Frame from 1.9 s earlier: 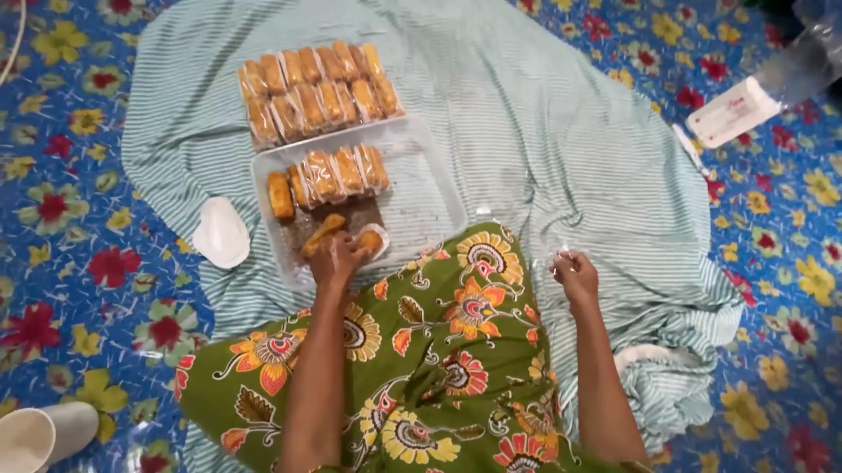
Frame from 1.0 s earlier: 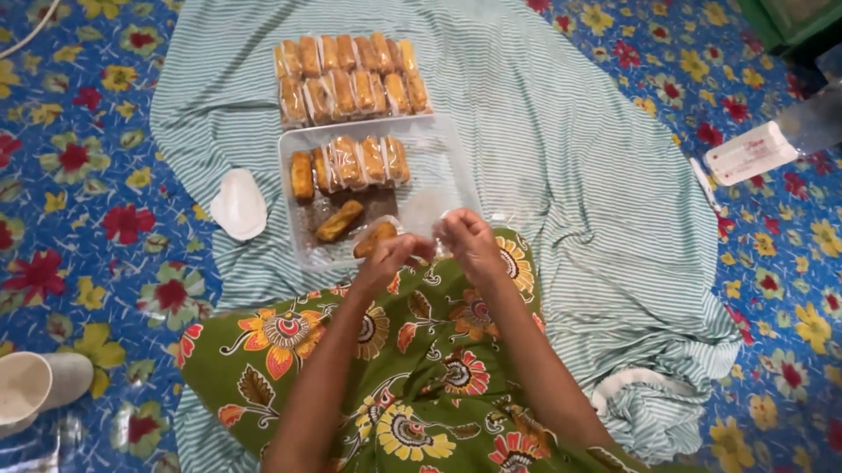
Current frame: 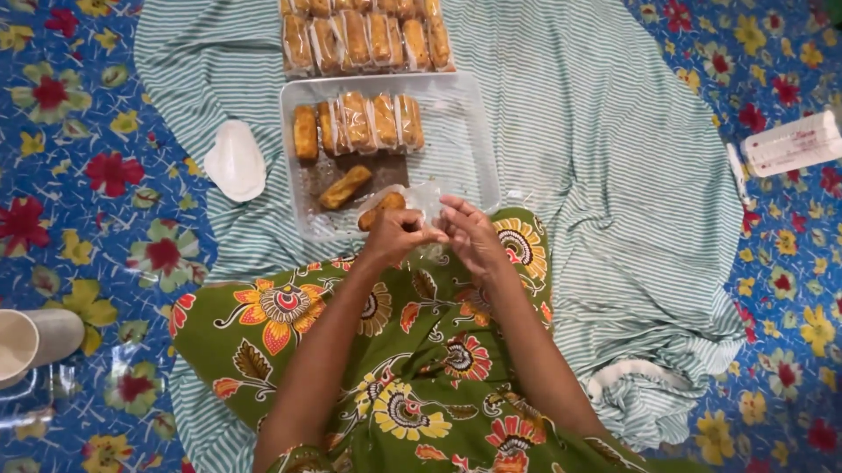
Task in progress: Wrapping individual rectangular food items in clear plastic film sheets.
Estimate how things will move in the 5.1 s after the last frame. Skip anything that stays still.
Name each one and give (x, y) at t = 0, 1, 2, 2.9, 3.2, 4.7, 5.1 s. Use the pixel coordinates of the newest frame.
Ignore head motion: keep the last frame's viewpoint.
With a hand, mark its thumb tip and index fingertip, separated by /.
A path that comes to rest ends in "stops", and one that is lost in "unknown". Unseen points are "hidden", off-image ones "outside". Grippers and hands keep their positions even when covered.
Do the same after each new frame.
clear plastic wrapper: (422, 206) (431, 197) (422, 227) (439, 205) (444, 201) (499, 213) (506, 215)
left hand: (444, 237)/(423, 241) (432, 227)/(420, 230) (438, 234)/(413, 249) (423, 217)/(431, 221) (436, 227)/(438, 218) (397, 203)/(394, 194) (388, 225)/(373, 202)
right hand: (450, 214)/(446, 202) (452, 213)/(455, 197) (419, 260)/(425, 247) (442, 222)/(446, 222) (445, 226)/(448, 227) (519, 198)/(497, 188) (524, 201)/(503, 191)

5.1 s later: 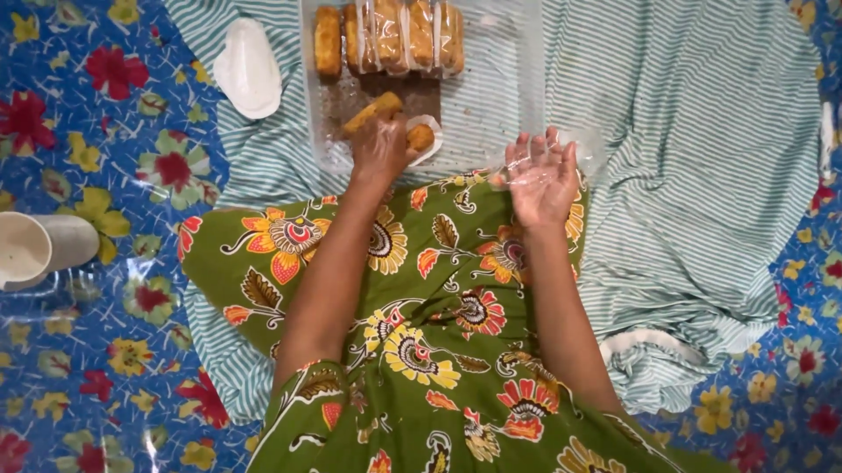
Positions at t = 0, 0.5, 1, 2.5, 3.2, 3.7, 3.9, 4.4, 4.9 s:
golden fried snack on white paper liner: (416, 138) (421, 135) (427, 129) (435, 157) (458, 181) (469, 172) (473, 173) (475, 182) (493, 172)
clear plastic wrapper: (550, 159) (546, 159) (545, 161) (545, 158) (529, 154) (527, 143) (531, 145) (522, 168) (542, 153)
left hand: (414, 156)/(401, 128) (437, 164)/(413, 123) (434, 135)/(423, 115) (437, 180)/(436, 149) (455, 200)/(455, 172) (468, 196)/(459, 171) (474, 193)/(461, 170) (467, 214)/(463, 171) (474, 199)/(477, 171)
right hand: (575, 144)/(552, 131) (569, 146)/(547, 132) (567, 148)/(544, 135) (573, 139)/(540, 127) (554, 131)/(520, 121) (530, 140)/(497, 126) (501, 153)/(493, 129) (497, 163)/(496, 146) (511, 154)/(512, 133)

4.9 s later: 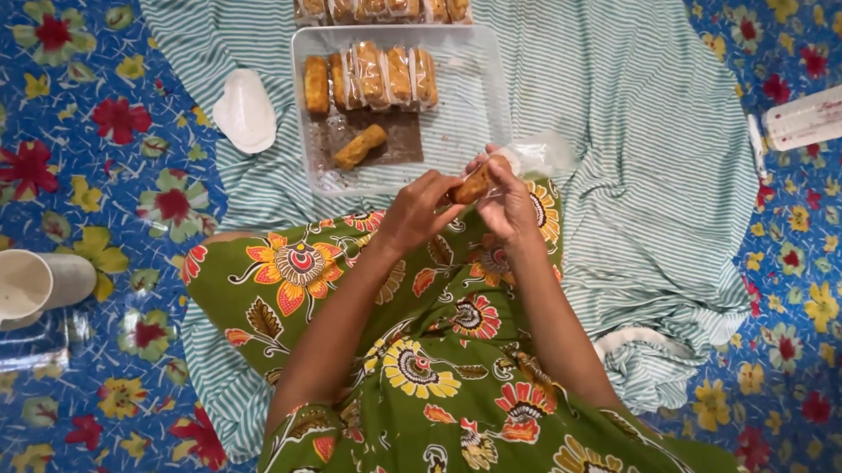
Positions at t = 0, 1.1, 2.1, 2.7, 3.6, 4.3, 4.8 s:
golden fried snack on white paper liner: (476, 183) (479, 155) (490, 171) (489, 159) (478, 142) (491, 158) (486, 158)
clear plastic wrapper: (517, 164) (510, 140) (516, 150) (505, 148) (486, 135) (496, 154) (482, 165)
left hand: (462, 207)/(462, 181) (467, 187)/(463, 160) (467, 198)/(469, 185) (460, 185)/(450, 171) (461, 181)/(457, 178) (462, 195)/(452, 194) (455, 181)/(443, 194)
right hand: (490, 166)/(488, 150) (480, 152)/(469, 132) (513, 145)/(502, 124) (477, 162)/(480, 136) (488, 142)/(455, 120) (516, 118)/(491, 105) (470, 155)/(472, 131)

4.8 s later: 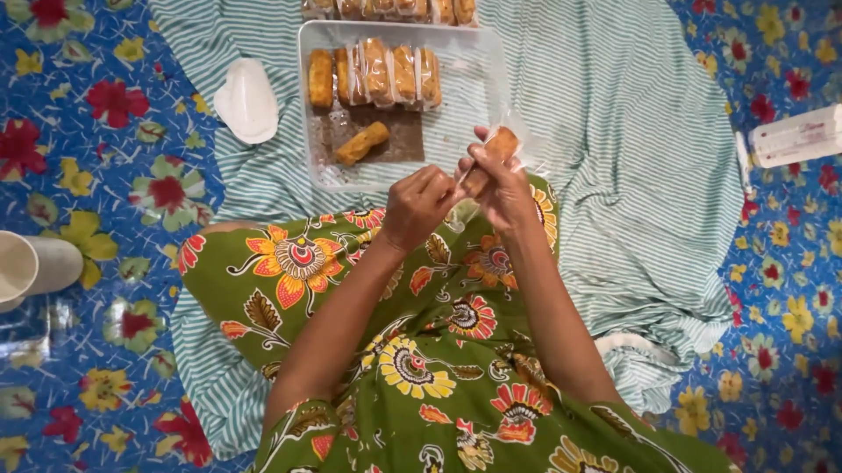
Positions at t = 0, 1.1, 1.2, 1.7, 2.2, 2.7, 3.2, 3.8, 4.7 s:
golden fried snack on white paper liner: (491, 159) (509, 152) (505, 157) (470, 213) (476, 198) (482, 204) (482, 211) (488, 249) (480, 337)
clear plastic wrapper: (488, 166) (502, 172) (502, 182) (482, 222) (483, 200) (485, 205) (485, 212) (492, 250) (484, 338)
left hand: (461, 180)/(449, 192) (484, 224)/(463, 216) (477, 220)/(454, 212) (468, 196)/(468, 187) (461, 183)/(459, 185) (460, 185)/(456, 193) (461, 196)/(450, 201) (460, 240)/(465, 235) (454, 365)/(463, 307)
right hand: (476, 156)/(478, 132) (491, 166)/(487, 152) (484, 174)/(485, 161) (481, 258)/(465, 227) (492, 217)/(488, 193) (508, 203)/(515, 207) (505, 211)/(516, 220) (514, 246)/(529, 254) (510, 323)/(523, 328)

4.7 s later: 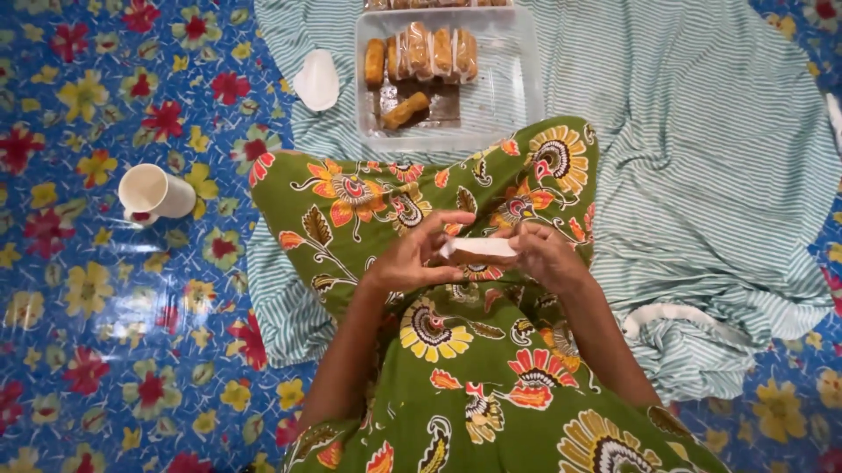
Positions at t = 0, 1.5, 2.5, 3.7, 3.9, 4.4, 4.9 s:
golden fried snack on white paper liner: (480, 252) (449, 242) (427, 90) (468, 72) (472, 70) (475, 75) (465, 81)
clear plastic wrapper: (484, 254) (454, 246) (435, 103) (464, 79) (467, 77) (468, 84) (460, 83)
left hand: (454, 274)/(464, 222) (455, 268)/(465, 234) (427, 90)/(416, 92) (431, 85)/(430, 82) (455, 105)/(443, 81) (423, 97)/(421, 87) (443, 103)/(439, 101)
right hand: (510, 242)/(524, 248) (476, 245)/(481, 246) (481, 164)/(490, 183) (483, 65)/(467, 63) (479, 81)/(478, 67) (475, 95)/(482, 73) (470, 86)/(470, 73)

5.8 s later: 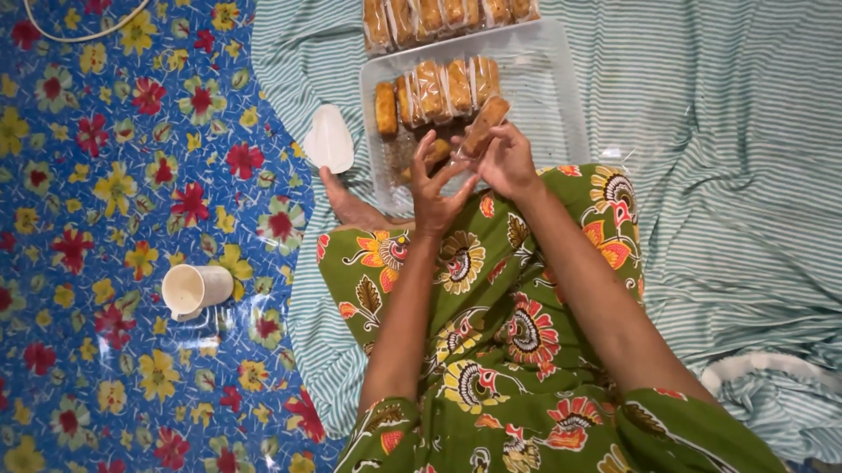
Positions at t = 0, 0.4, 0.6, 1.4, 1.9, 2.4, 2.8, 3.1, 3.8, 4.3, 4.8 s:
golden fried snack on white paper liner: (484, 126) (492, 126) (496, 122) (500, 117) (496, 118) (482, 123) (481, 124) (481, 125) (480, 123) (490, 122) (491, 122)
left hand: (476, 173)/(466, 161) (468, 178)/(464, 177) (459, 178)/(455, 178) (457, 166)/(454, 164) (447, 167)/(440, 162) (450, 171)/(440, 147) (459, 172)/(449, 148) (459, 169)/(452, 150) (453, 165)/(460, 157) (455, 175)/(464, 169) (450, 169)/(442, 163)
right hand: (496, 127)/(480, 122) (506, 125)/(483, 122) (499, 139)/(490, 119) (498, 138)/(499, 112) (494, 147)/(508, 112) (468, 159)/(490, 109) (464, 163)/(487, 111) (464, 160)/(489, 111) (464, 160)/(485, 115) (465, 153)/(494, 111) (465, 157)/(495, 112)

